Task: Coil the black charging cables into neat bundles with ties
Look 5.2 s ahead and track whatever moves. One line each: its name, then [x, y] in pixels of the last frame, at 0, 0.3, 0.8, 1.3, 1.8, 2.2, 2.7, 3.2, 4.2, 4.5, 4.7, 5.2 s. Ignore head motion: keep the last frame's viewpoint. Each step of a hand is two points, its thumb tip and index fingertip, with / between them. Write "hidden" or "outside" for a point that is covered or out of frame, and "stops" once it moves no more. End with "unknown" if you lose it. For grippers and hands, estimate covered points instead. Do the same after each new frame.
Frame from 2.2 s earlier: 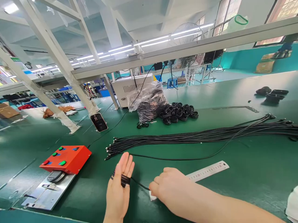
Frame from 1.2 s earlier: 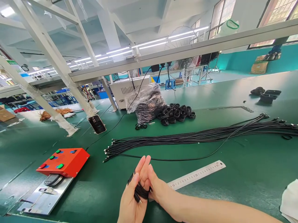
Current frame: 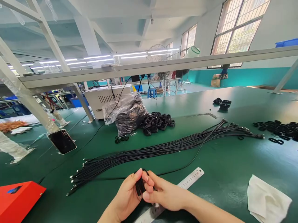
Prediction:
black charging cable: [141, 184] [142, 185] [145, 192] [142, 180] [145, 180] [148, 181] [147, 180] [148, 176] [149, 175] [160, 162] [165, 173] [165, 180]
left hand: [143, 168]/[148, 178] [145, 169]/[148, 184] [153, 180]/[161, 176] [147, 171]/[152, 162] [152, 178]/[158, 170] [145, 170]/[158, 167] [147, 175]/[155, 176] [157, 177]/[155, 179] [140, 163]/[148, 168] [124, 154]/[131, 148] [128, 158]/[137, 150] [138, 179]/[150, 176]
right hand: [144, 200]/[149, 187] [155, 169]/[142, 187] [148, 170]/[151, 179] [146, 193]/[139, 176] [142, 194]/[144, 193] [143, 191]/[142, 192] [145, 190]/[146, 189] [148, 184]/[151, 179] [162, 163]/[152, 159] [196, 137]/[186, 126] [161, 147]/[151, 136] [143, 157]/[134, 162]

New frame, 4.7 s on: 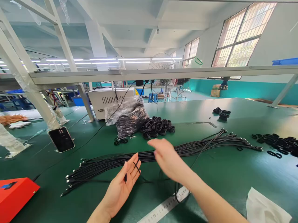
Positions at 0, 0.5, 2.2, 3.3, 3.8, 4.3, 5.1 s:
black charging cable: [163, 180] [162, 187] [165, 211] [124, 187] [128, 217] outside outside
left hand: [127, 161]/[136, 154] [136, 184]/[148, 182] [130, 167]/[139, 160] [121, 163]/[128, 152] [128, 197]/[150, 193] outside [108, 204]/[123, 177]
right hand: [160, 153]/[151, 141] [141, 162]/[132, 166] [141, 184]/[136, 192] [139, 209]/[135, 200] [139, 185]/[141, 187] outside outside

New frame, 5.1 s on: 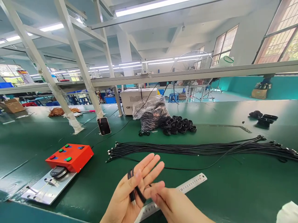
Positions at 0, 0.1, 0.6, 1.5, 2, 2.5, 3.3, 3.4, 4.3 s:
black charging cable: [138, 191] [136, 182] [151, 208] [146, 201] [133, 200] [151, 208] [152, 218] [151, 218] [160, 171]
left hand: [139, 169]/[149, 154] [135, 162]/[143, 151] [153, 177]/[176, 187] [148, 178]/[155, 171] [133, 175]/[142, 167] [154, 188]/[165, 189] [155, 198]/[160, 190] [154, 201]/[158, 199] [169, 171]/[173, 171]
right hand: [152, 195]/[147, 197] [161, 205]/[154, 206] [158, 175]/[159, 178] [169, 220]/outside [169, 212]/[163, 217] [163, 191]/[164, 197] [157, 211]/[144, 205] outside/[142, 220] [158, 189]/[156, 182]

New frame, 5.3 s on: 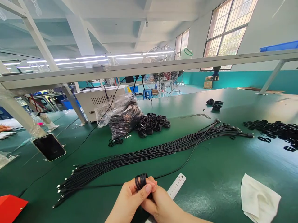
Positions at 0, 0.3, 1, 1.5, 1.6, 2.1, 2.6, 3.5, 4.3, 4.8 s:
black charging cable: [142, 183] [146, 184] [144, 199] [147, 198] [147, 200] [148, 199] [149, 200] [153, 208] [152, 201] [152, 202]
left hand: [153, 184]/[156, 185] [148, 183]/[149, 181] [151, 185]/[157, 193] [158, 203]/[151, 218] [158, 203]/[151, 219] [144, 180]/[154, 217] [149, 187]/[157, 204] [149, 185]/outside [149, 181]/[147, 193] [153, 185]/[156, 196]
right hand: [138, 197]/[135, 191] [142, 191]/[143, 185] [152, 182]/[146, 168] [153, 188]/[142, 182] [153, 188]/[141, 183] [157, 184]/[151, 187] [155, 183]/[150, 186] [156, 189]/[152, 195] [159, 182]/[155, 185] [156, 189]/[154, 191]

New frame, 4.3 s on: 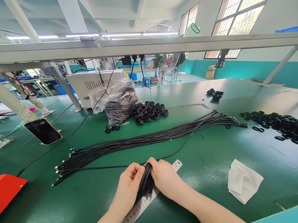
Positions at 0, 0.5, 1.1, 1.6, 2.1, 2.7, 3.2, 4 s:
black charging cable: [146, 181] [146, 182] [143, 178] [141, 180] [140, 176] [144, 176] [140, 170] [141, 180]
steel ruler: [150, 196] [150, 196] [161, 208] stops
left hand: [144, 165]/[142, 174] [147, 168]/[150, 177] [146, 165]/[146, 154] [145, 165]/[150, 161] [144, 163]/[150, 159] [151, 180]/[153, 174] [140, 172]/[141, 171] [146, 198]/[150, 183]
right hand: [153, 166]/[150, 168] [150, 171]/[148, 173] [147, 170]/[144, 164] [148, 179]/[146, 181] [143, 179]/[146, 177] [149, 168]/[142, 164] [143, 174]/[139, 156] [143, 165]/[137, 168]

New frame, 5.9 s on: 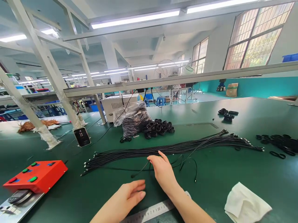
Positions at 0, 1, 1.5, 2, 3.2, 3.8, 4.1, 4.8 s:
black charging cable: [163, 164] [169, 168] [168, 173] [169, 172] [160, 190] [130, 206] [128, 204] [124, 205]
left hand: [144, 192]/[146, 181] [146, 195]/[158, 178] [145, 198]/[155, 168] [133, 171]/[140, 158] [143, 187]/[151, 190] [127, 174]/[133, 169] [131, 177]/[142, 182] [126, 175]/[135, 165]
right hand: [154, 159]/[146, 158] [141, 173]/[133, 176] [137, 183]/[132, 183] [141, 204]/[136, 202] [130, 179]/[129, 181] [141, 216]/[146, 216] [131, 198]/[137, 195] [135, 198]/[134, 210]

